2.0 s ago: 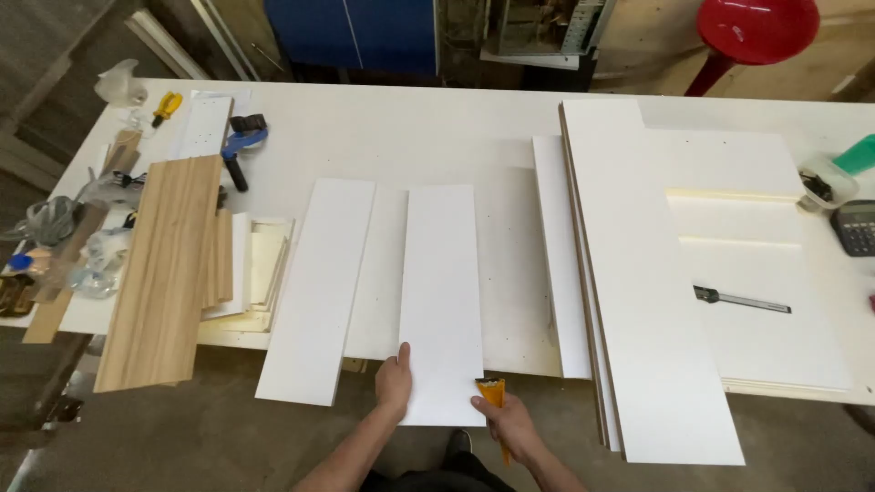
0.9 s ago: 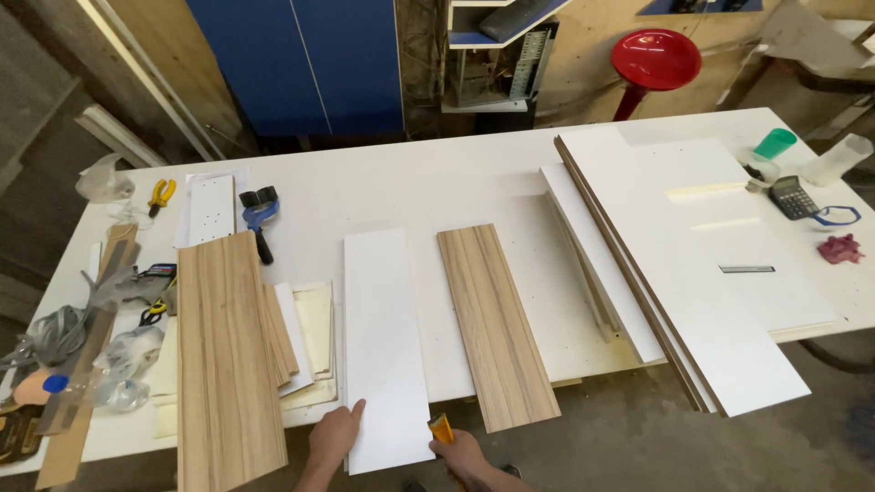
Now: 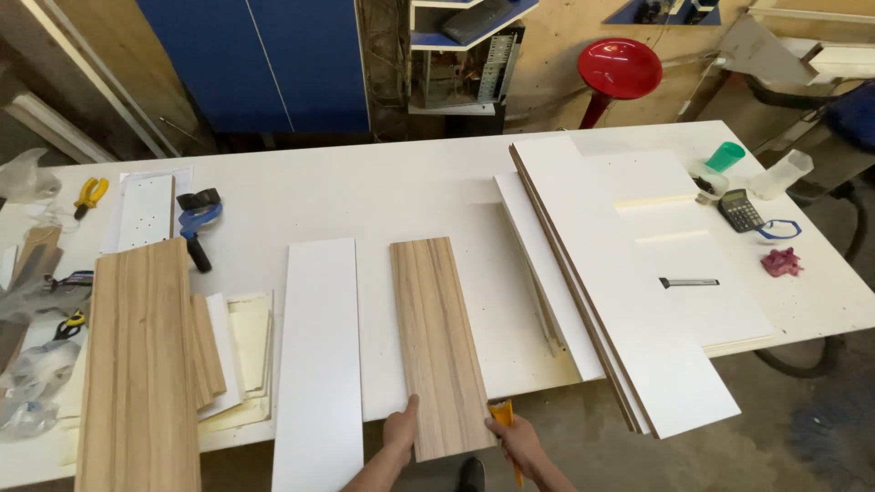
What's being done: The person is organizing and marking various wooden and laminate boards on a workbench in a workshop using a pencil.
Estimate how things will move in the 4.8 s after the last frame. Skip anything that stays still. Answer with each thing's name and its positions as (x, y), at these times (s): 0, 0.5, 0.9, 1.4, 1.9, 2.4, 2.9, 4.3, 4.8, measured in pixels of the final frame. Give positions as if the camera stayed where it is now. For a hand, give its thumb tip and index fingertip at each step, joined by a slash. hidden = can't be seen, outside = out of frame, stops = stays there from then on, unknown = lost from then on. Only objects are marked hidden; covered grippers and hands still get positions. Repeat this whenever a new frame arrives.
yellow scraper tool: (503, 418) (460, 421) (373, 431) (399, 441) (734, 352) (701, 351) (728, 349) (517, 359) (506, 377)
wood-grain board: (439, 342) (397, 338) (318, 354) (319, 355) (322, 346) stops
long white laminate boards: (612, 276) (612, 276) (612, 276) (612, 276) (601, 268) (592, 280) (589, 285) (439, 298) (429, 305)
left hand: (413, 392)/(408, 417) (368, 391)/(372, 420) (283, 400)/(282, 423) (295, 402)/(273, 429) (516, 412)/(511, 429) (639, 375)/(634, 388) (620, 300)/(610, 312) (412, 286)/(422, 291) unknown
right hand: (488, 418)/(497, 429) (443, 434)/(460, 432) (359, 451)/(374, 445) (383, 443)/(388, 452) (710, 359)/(733, 377) (691, 358)/(671, 365) (714, 351)/(697, 359) (490, 364)/(517, 374) (491, 377)/(499, 387)

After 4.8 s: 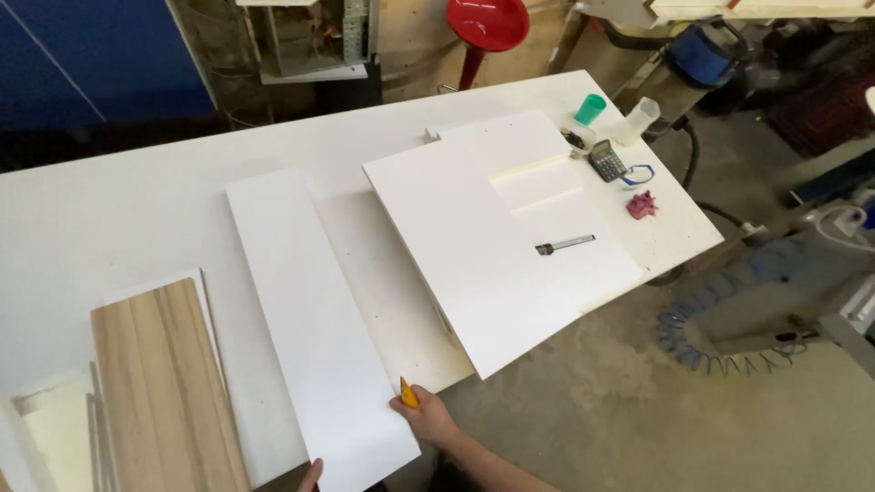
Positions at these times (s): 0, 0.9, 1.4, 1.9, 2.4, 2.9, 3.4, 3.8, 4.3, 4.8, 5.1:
yellow scraper tool: (409, 396) (579, 313) (518, 385) (446, 413) (436, 449) (425, 425) (388, 356) (358, 281) (332, 220) (252, 233) (220, 248)
long white laminate boards: (317, 325) (275, 199) stops
wide white laminate panel: (469, 249) (495, 261) (423, 317) (336, 370) (314, 369) (309, 372) (313, 370) (315, 356) (312, 338) (317, 335) (320, 326)
right hand: (393, 403)/(403, 409) (566, 311)/(574, 325) (503, 383)/(512, 393) (432, 412)/(454, 420) (432, 464)/(447, 439) (421, 437)/(438, 416) (385, 363)/(393, 359) (358, 283)/(362, 284) (333, 221)/(330, 221) (254, 234)/(258, 243) (221, 244)/(208, 252)

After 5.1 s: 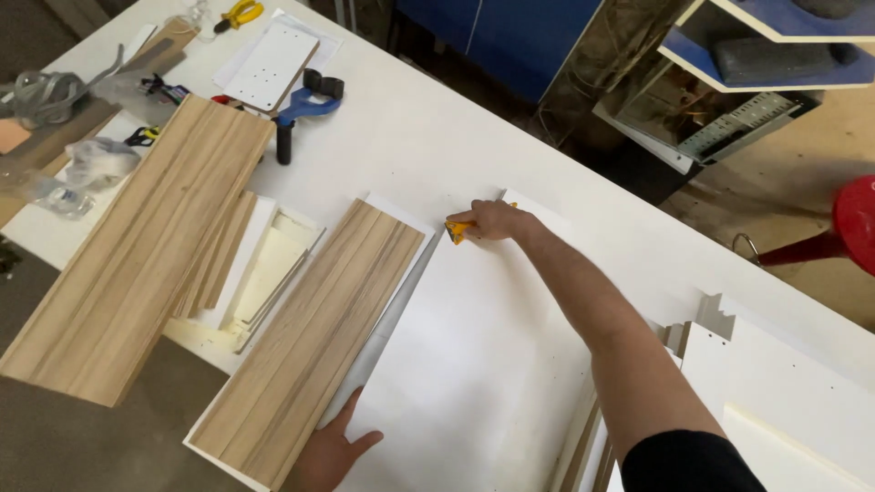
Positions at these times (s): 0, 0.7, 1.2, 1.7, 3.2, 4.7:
yellow scraper tool: (459, 230) (379, 389) (343, 463) outside outside outside
wide white laminate panel: (465, 376) (433, 393) (433, 393) (433, 393) (433, 393) (492, 456)
left hand: (381, 433)/(356, 384) (303, 467)/(328, 468) (299, 482)/(325, 471) outside outside (400, 447)/(385, 462)
right hand: (464, 229)/(449, 222) (385, 391)/(363, 386) (346, 466)/(323, 460) outside outside outside

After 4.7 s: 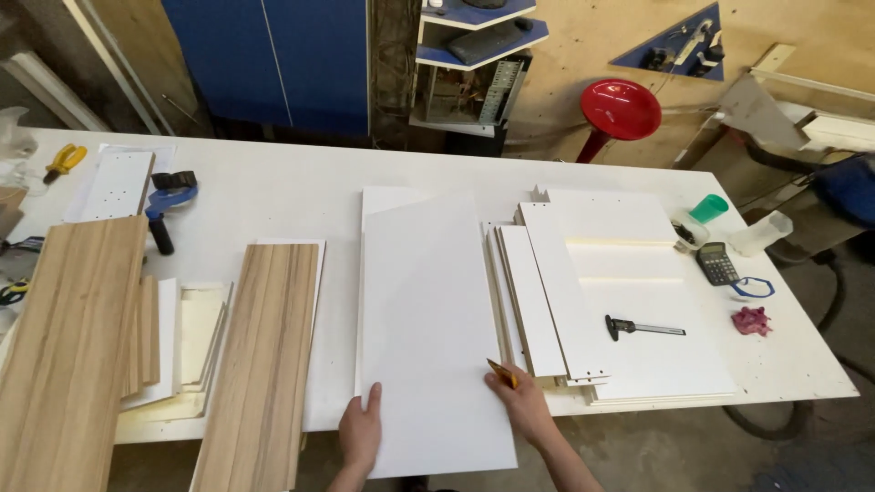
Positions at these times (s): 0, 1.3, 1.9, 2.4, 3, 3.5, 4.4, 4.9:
yellow scraper tool: (505, 374) (430, 264) (456, 294) (488, 305) (501, 311) (469, 333) (475, 451) (466, 476)
wide white laminate panel: (431, 332) (392, 355) (390, 350) (399, 316) (418, 301) (400, 358) (392, 344) (393, 345)
left hand: (374, 385)/(373, 412) (350, 415)/(334, 439) (347, 410)/(336, 438) (357, 377)/(366, 392) (295, 352)/(370, 355) (327, 364)/(337, 397) (369, 374)/(331, 376) (370, 373)/(331, 374)
right hand: (485, 376)/(484, 376) (432, 263)/(433, 264) (443, 298)/(448, 310) (458, 303)/(465, 329) (476, 314)/(479, 330) (453, 341)/(463, 353) (475, 460)/(486, 446) (460, 483)/(476, 463)

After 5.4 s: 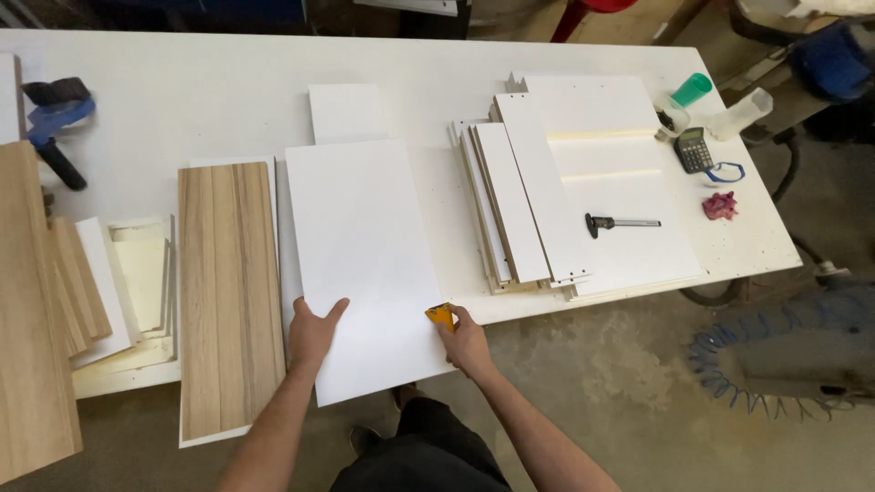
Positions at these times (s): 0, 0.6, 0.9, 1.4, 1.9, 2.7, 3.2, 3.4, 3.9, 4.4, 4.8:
yellow scraper tool: (440, 317) (420, 214) (414, 182) (412, 144) (394, 136) (310, 137) (297, 146) (302, 174) (314, 268) (334, 351) (337, 378)
wide white laminate panel: (365, 267) (367, 254) (367, 250) (367, 238) (364, 235) (361, 231) (360, 235) (357, 242) (362, 263) stops
left hand: (345, 297)/(306, 302) (346, 295)/(301, 300) (346, 295)/(302, 300) (347, 296)/(300, 302) (348, 295)/(308, 300) (353, 299)/(308, 304) (354, 300)/(308, 304) (354, 297)/(309, 302) (346, 373)/(317, 379) (346, 402)/(336, 392) (350, 413)/(333, 401)
right hand: (439, 326)/(451, 312) (422, 216)/(426, 208) (419, 183)/(419, 176) (416, 145)/(412, 137) (399, 135)/(387, 132) (316, 132)/(299, 135) (305, 139)/(287, 151) (307, 170)/(292, 180) (317, 263)/(305, 277) (339, 346)/(324, 359) (340, 375)/(322, 388)

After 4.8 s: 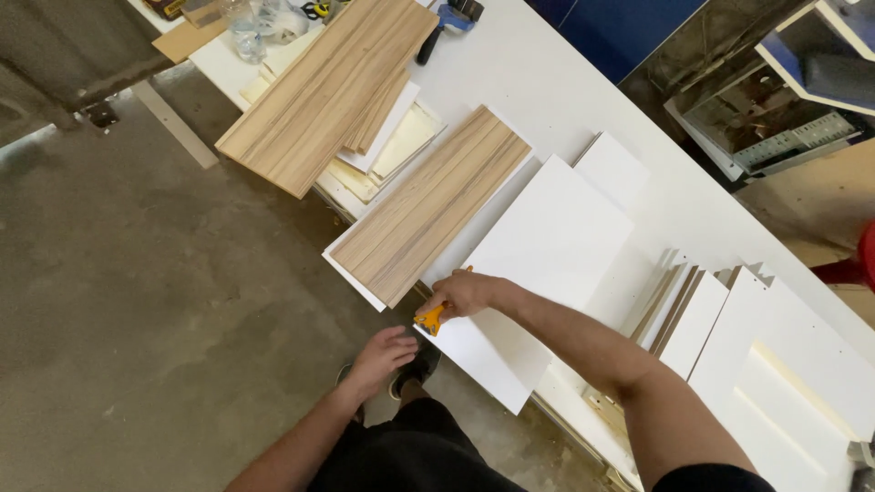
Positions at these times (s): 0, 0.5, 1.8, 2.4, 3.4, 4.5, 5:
yellow scraper tool: (432, 318) (451, 384) (502, 398) (471, 370) (417, 355) (505, 420) (516, 401)
left hand: (410, 349)/(402, 330) (315, 359)/(318, 366) (257, 365)/(236, 392) (241, 380)/(249, 369) (357, 352)/(356, 357) (421, 339)/(424, 319) (428, 343)/(433, 312)
right hand: (436, 319)/(416, 314) (448, 393)/(444, 366) (498, 404)/(499, 378) (464, 372)/(469, 350) (406, 363)/(428, 338) (501, 422)/(517, 421) (516, 403)/(523, 403)

